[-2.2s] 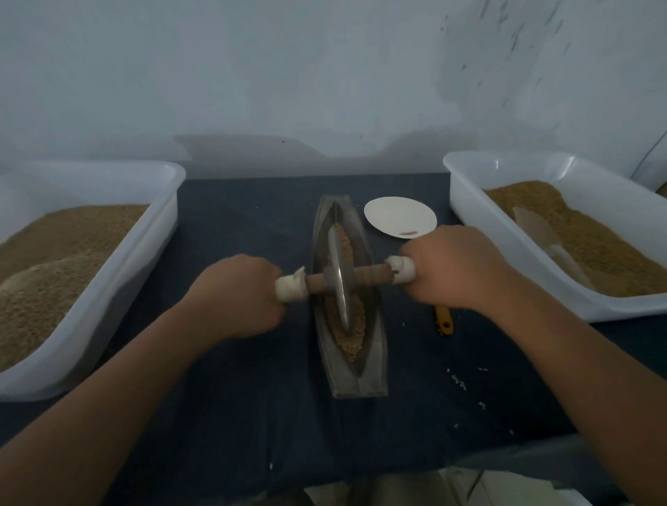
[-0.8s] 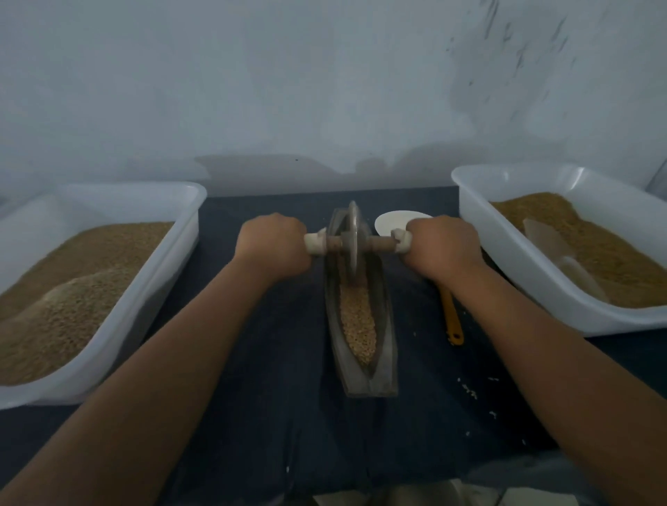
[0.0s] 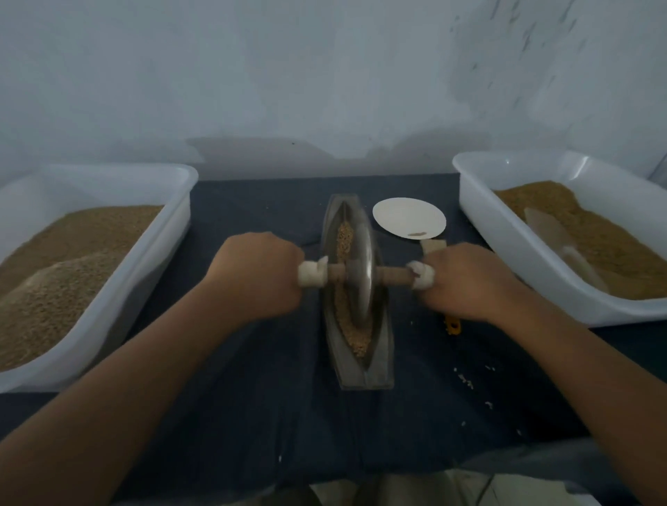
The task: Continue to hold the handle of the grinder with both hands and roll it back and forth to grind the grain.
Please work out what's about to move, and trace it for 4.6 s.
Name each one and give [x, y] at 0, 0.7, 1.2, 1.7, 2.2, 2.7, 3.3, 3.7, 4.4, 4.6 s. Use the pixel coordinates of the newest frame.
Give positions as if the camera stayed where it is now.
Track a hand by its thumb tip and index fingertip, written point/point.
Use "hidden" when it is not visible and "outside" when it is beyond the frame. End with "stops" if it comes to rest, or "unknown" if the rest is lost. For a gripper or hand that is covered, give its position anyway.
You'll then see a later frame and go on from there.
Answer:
metal grinding wheel with wooden handles: [362, 274] [352, 283] [349, 285] [358, 257] [351, 236] [354, 234] [345, 234] [358, 279] [348, 252] [346, 239]
left hand: [291, 284]/[277, 282] [286, 299]/[266, 301] [285, 305]/[266, 309] [296, 267]/[281, 267] [299, 247]/[286, 248] [299, 243]/[285, 243] [299, 244]/[282, 246] [286, 291]/[269, 289] [295, 261]/[279, 265] [294, 252]/[282, 256]
right hand: [417, 288]/[435, 290] [417, 285]/[438, 287] [416, 279]/[438, 283] [407, 259]/[426, 267] [405, 230]/[420, 240] [403, 231]/[418, 244] [408, 229]/[418, 239] [417, 283]/[429, 289] [410, 249]/[423, 256] [413, 233]/[422, 241]

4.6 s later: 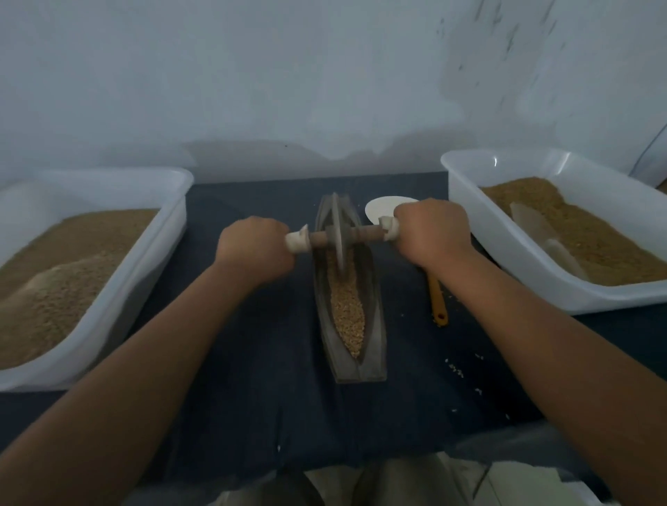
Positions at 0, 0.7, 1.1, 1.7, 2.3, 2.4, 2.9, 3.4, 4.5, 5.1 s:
metal grinding wheel with wooden handles: [339, 237] [346, 263] [339, 227] [346, 230] [338, 224] [345, 234] [339, 228] [344, 241] [347, 258] [348, 251]
left hand: [289, 251]/[277, 255] [287, 279]/[269, 281] [293, 241]/[276, 242] [297, 241]/[278, 242] [292, 239]/[279, 240] [294, 249]/[278, 250] [295, 242]/[277, 244] [286, 255]/[275, 256] [286, 268]/[268, 269] [290, 262]/[272, 261]
right hand: [403, 229]/[412, 236] [404, 258]/[420, 265] [398, 220]/[408, 229] [394, 227]/[407, 238] [398, 220]/[408, 228] [397, 230]/[411, 240] [390, 219]/[407, 230] [395, 236]/[409, 247] [398, 256]/[419, 265] [398, 247]/[417, 258]

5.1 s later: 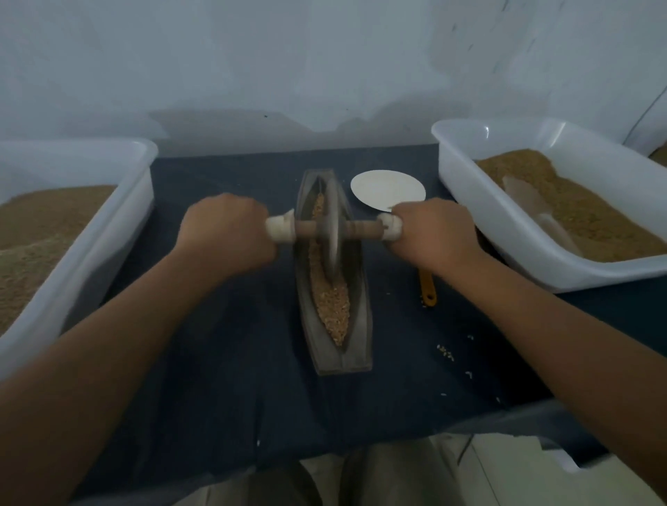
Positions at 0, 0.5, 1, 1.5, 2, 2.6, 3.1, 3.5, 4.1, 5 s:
metal grinding wheel with wooden handles: [332, 228] [327, 251] [336, 262] [329, 245] [325, 222] [328, 246] [318, 215] [329, 225] [329, 239] [328, 242]
left hand: [269, 242]/[248, 241] [263, 271]/[235, 280] [257, 280]/[234, 281] [260, 264]/[239, 266] [263, 237]/[247, 239] [257, 265]/[239, 267] [262, 231]/[246, 238] [267, 231]/[246, 235] [264, 250]/[241, 254] [260, 259]/[240, 264]
right hand: [385, 225]/[406, 235] [397, 244]/[415, 247] [398, 260]/[421, 260] [390, 241]/[412, 246] [382, 218]/[402, 228] [395, 232]/[412, 240] [384, 207]/[398, 213] [377, 221]/[399, 232] [383, 233]/[404, 241] [393, 237]/[408, 243]

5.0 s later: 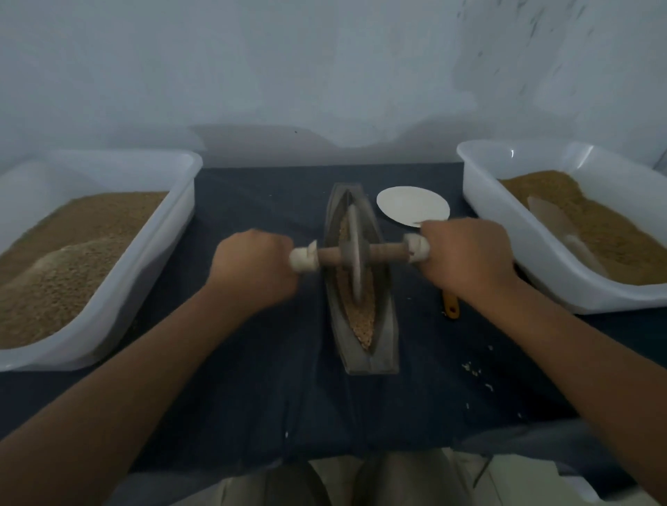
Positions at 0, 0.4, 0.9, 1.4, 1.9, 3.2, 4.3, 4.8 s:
metal grinding wheel with wooden handles: [355, 254] [354, 224] [356, 250] [356, 278] [366, 277] [355, 275] [369, 281] [357, 264]
left hand: [291, 266]/[274, 269] [302, 233]/[285, 233] [294, 256]/[276, 259] [291, 288]/[262, 293] [290, 284]/[269, 286] [287, 299]/[268, 301] [288, 296]/[272, 289] [290, 276]/[273, 279]
right hand: [417, 252]/[432, 258] [410, 223]/[422, 232] [408, 248]/[430, 257] [423, 279]/[443, 282] [421, 278]/[439, 285] [420, 267]/[440, 267] [430, 283]/[452, 289] [421, 261]/[441, 268]

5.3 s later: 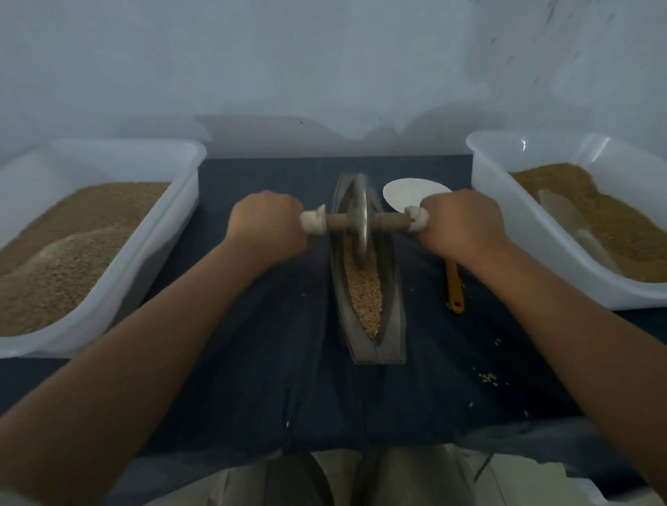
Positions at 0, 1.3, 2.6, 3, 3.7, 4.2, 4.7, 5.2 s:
metal grinding wheel with wooden handles: [361, 221] [364, 254] [368, 275] [363, 228] [371, 266] [364, 242] [361, 217] [366, 218]
left hand: [303, 231]/[287, 233] [292, 266]/[276, 268] [294, 289]/[270, 290] [301, 240]/[287, 244] [296, 279]/[274, 277] [299, 256]/[282, 259] [307, 226]/[291, 229] [305, 222]/[292, 222]
right hand: [413, 218]/[432, 232] [425, 249]/[445, 260] [440, 291]/[458, 286] [417, 228]/[432, 238] [435, 281]/[451, 280] [423, 247]/[436, 250] [413, 215]/[431, 228] [408, 224]/[426, 235]

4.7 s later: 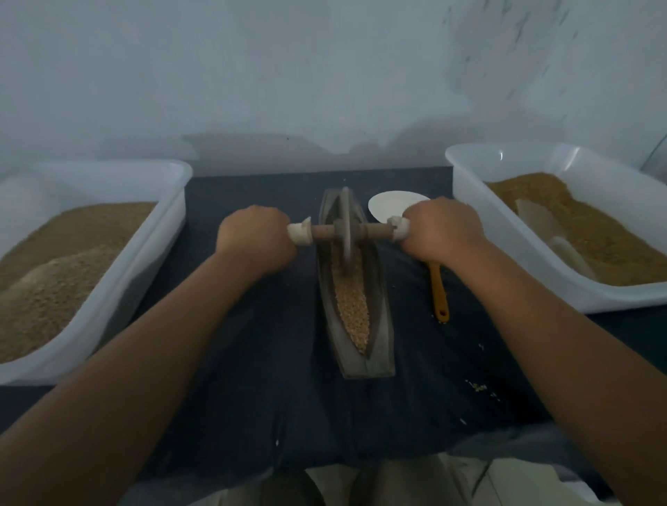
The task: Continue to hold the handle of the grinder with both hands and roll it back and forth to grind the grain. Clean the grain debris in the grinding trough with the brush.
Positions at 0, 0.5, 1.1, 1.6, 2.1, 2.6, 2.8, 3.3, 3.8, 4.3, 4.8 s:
metal grinding wheel with wooden handles: [346, 231] [351, 231] [347, 273] [343, 262] [333, 257] [327, 252] [330, 259] [334, 264] [333, 261] [327, 241] [335, 240]
orange-handled brush: [436, 273] [436, 273] [436, 273] [434, 277] [421, 196] [421, 231] [433, 204] [362, 215] [365, 201] [475, 229] [377, 255]
left hand: [293, 241]/[277, 244] [291, 237]/[278, 238] [295, 282]/[270, 291] [296, 286]/[295, 285] [296, 294]/[285, 296] [299, 292]/[282, 297] [305, 294]/[288, 299] [305, 294]/[288, 299] [303, 292]/[289, 299] [296, 278]/[285, 284] [296, 277]/[282, 287]
right hand: [396, 227]/[414, 239] [392, 236]/[410, 246] [412, 259]/[415, 241] [424, 273]/[448, 294] [453, 225]/[430, 212] [414, 256]/[418, 237] [446, 202]/[439, 210] [358, 202]/[364, 213] [369, 194]/[383, 204] [514, 183]/[497, 216] [378, 214]/[392, 243]

